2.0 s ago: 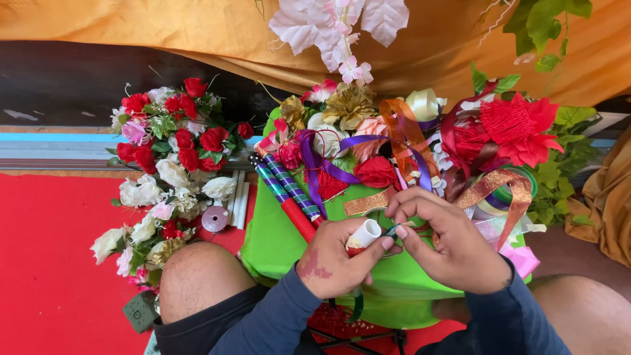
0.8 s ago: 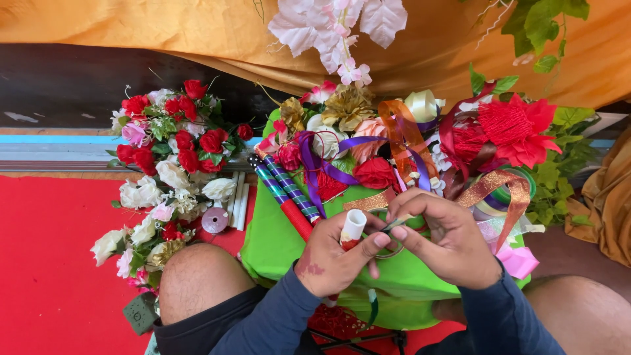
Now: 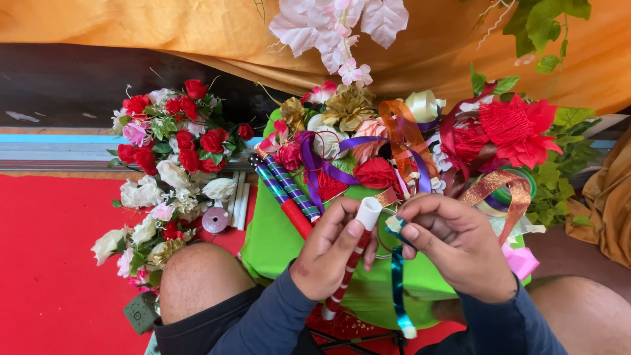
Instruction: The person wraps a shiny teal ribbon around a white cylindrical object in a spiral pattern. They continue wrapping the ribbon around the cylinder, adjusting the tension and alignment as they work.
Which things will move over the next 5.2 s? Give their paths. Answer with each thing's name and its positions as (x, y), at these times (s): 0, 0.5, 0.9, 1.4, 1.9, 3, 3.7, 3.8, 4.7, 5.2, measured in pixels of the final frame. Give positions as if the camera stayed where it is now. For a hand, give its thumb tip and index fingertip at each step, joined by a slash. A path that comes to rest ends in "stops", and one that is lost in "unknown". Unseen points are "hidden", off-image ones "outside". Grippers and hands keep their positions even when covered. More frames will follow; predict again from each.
white tube with red spiral wrapping: (353, 256) (360, 237) (364, 232) (358, 233) (364, 234) (368, 238) (370, 228) (371, 227) (363, 227) (351, 258)
shiny teal ribbon: (397, 276) (376, 222) (372, 218) (391, 245) (403, 266) (411, 275) (404, 265) (403, 265) (392, 251) (377, 219)
left hand: (359, 225)/(377, 217) (364, 233)/(379, 200) (368, 223)/(383, 202) (372, 222)/(382, 200) (380, 234)/(381, 214) (385, 234)/(383, 217) (380, 233)/(375, 212) (381, 231)/(375, 214) (374, 225)/(372, 208) (360, 217)/(379, 207)
right hand: (407, 231)/(403, 218) (383, 226)/(390, 224) (380, 226)/(388, 225) (387, 225)/(388, 206) (387, 228)/(392, 225) (387, 208)/(398, 229) (386, 226)/(390, 225) (386, 224)/(390, 225) (382, 214)/(381, 212) (379, 224)/(383, 224)

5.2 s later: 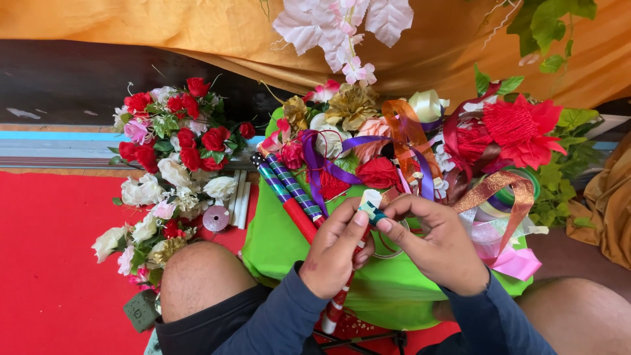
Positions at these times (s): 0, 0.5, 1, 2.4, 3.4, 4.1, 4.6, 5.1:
white tube with red spiral wrapping: (353, 256) (350, 261) (351, 264) (362, 235) (359, 241) (363, 251) (363, 251) (363, 257)
shiny teal ribbon: (380, 218) (407, 253) (412, 257) (381, 210) (398, 234) (395, 227) (395, 228) (385, 222)
left hand: (362, 216)/(381, 205) (358, 209)/(378, 209) (358, 209)/(387, 204) (359, 215)/(371, 216) (358, 213)/(366, 220) (363, 219)/(372, 232) (364, 219)/(370, 231) (364, 225)/(384, 230)
right hand: (381, 223)/(385, 223) (379, 227)/(387, 228) (378, 228)/(386, 229) (387, 221)/(391, 223) (390, 225)/(395, 227) (388, 227)/(392, 229) (387, 227)/(392, 231) (385, 236)/(372, 228)

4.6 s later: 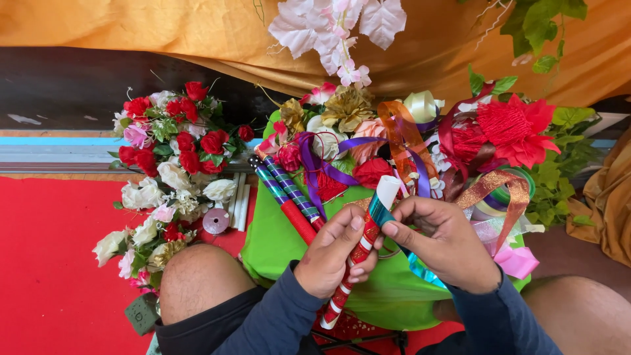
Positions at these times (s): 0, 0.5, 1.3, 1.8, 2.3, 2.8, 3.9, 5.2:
white tube with red spiral wrapping: (361, 251) (361, 257) (360, 236) (360, 240) (360, 239) (369, 251) (371, 225) (373, 203)
shiny teal ribbon: (392, 228) (382, 223) (373, 211) (375, 216) (377, 219) (382, 225) (382, 200) (382, 194)
left hand: (361, 219)/(368, 232) (361, 225)/(382, 230) (357, 215)/(382, 219) (358, 215)/(377, 214) (357, 216)/(370, 226) (366, 224)/(385, 247) (361, 221)/(378, 226) (360, 218)/(373, 234)
right hand: (385, 228)/(390, 232) (382, 237)/(370, 228) (382, 225)/(388, 231) (381, 225)/(385, 229) (384, 228)/(390, 230) (380, 239)/(408, 239) (387, 223)/(391, 225) (388, 221)/(392, 222)

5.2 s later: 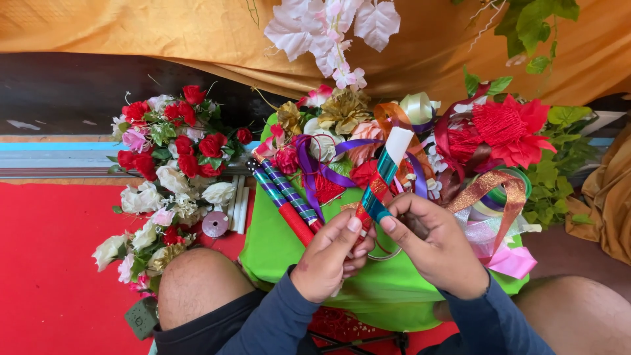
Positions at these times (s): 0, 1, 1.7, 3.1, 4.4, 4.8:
white tube with red spiral wrapping: (370, 204) (383, 199) (376, 192) (387, 190) (408, 188) (385, 178)
shiny teal ribbon: (378, 194) (389, 191) (378, 191) (394, 179) (408, 188) (387, 174)
left hand: (356, 219)/(370, 235) (369, 228)/(376, 232) (360, 223)/(371, 223) (364, 226)/(372, 238) (368, 231)/(376, 232) (359, 223)/(369, 224)
right hand: (384, 222)/(389, 223) (383, 214)/(393, 219) (386, 221)/(394, 227) (384, 216)/(393, 223) (388, 218)/(383, 206) (384, 220)/(389, 225)

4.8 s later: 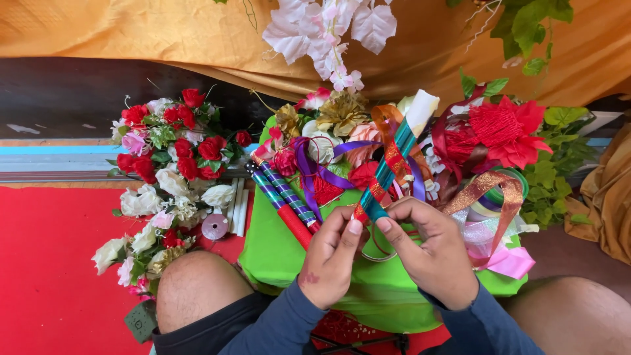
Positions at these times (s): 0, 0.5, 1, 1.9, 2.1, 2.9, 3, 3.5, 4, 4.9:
white tube with red spiral wrapping: (383, 179) (382, 180) (394, 198) (378, 171) (378, 173) (393, 181) (398, 185) (414, 188) (369, 203) (370, 209)
shiny teal ribbon: (385, 176) (383, 178) (392, 202) (375, 179) (375, 181) (407, 158) (424, 155) (448, 136) (361, 223) (338, 240)
left hand: (357, 224)/(368, 225) (355, 223)/(375, 220) (358, 240)/(378, 263) (351, 220)/(372, 211) (349, 221)/(370, 209) (366, 229)/(353, 213) (369, 232)/(354, 216) (374, 236)/(366, 219) (328, 233)/(320, 195) (308, 203)/(294, 176)
right hand: (382, 221)/(387, 227) (381, 227)/(383, 223) (380, 243)/(391, 251) (375, 226)/(377, 228) (373, 229)/(376, 227) (405, 247)/(390, 218) (420, 216)/(417, 186) (401, 217)/(421, 179) (368, 236)/(424, 173) (377, 237)/(447, 177)

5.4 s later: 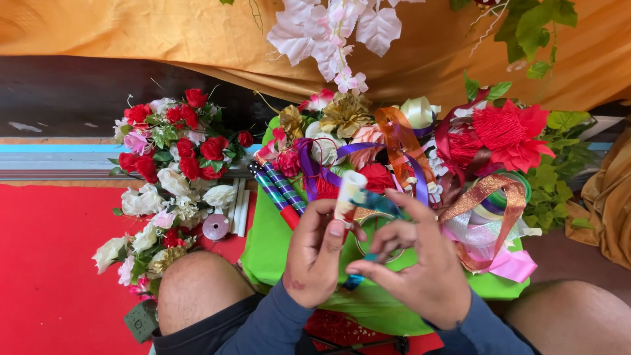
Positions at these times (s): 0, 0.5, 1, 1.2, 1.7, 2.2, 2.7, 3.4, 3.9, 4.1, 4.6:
white tube with red spiral wrapping: (343, 212) (353, 228) (350, 227) (350, 227) (358, 227) (358, 233) (358, 232) (354, 233) (361, 238) stops
shiny teal ribbon: (380, 222) (408, 260) (402, 255) (402, 255) (421, 281) (398, 273) (399, 268) (396, 268) (390, 273) stops
left hand: (339, 224)/(352, 210) (365, 231)/(366, 218) (364, 229)/(359, 212) (362, 227)/(359, 213) (353, 225)/(372, 220) (360, 230)/(377, 212) (366, 234)/(376, 211) (364, 230)/(374, 212) (373, 239)/(376, 227) stops
right hand: (351, 272)/(388, 193) (397, 233)/(399, 228) (397, 238)/(399, 236) (398, 241)/(402, 242) (396, 230)/(399, 224) (378, 230)/(384, 229) (377, 231)/(386, 232) (375, 233)/(383, 216) (384, 233)/(387, 223) (385, 232)/(391, 228) (384, 232)/(390, 229)

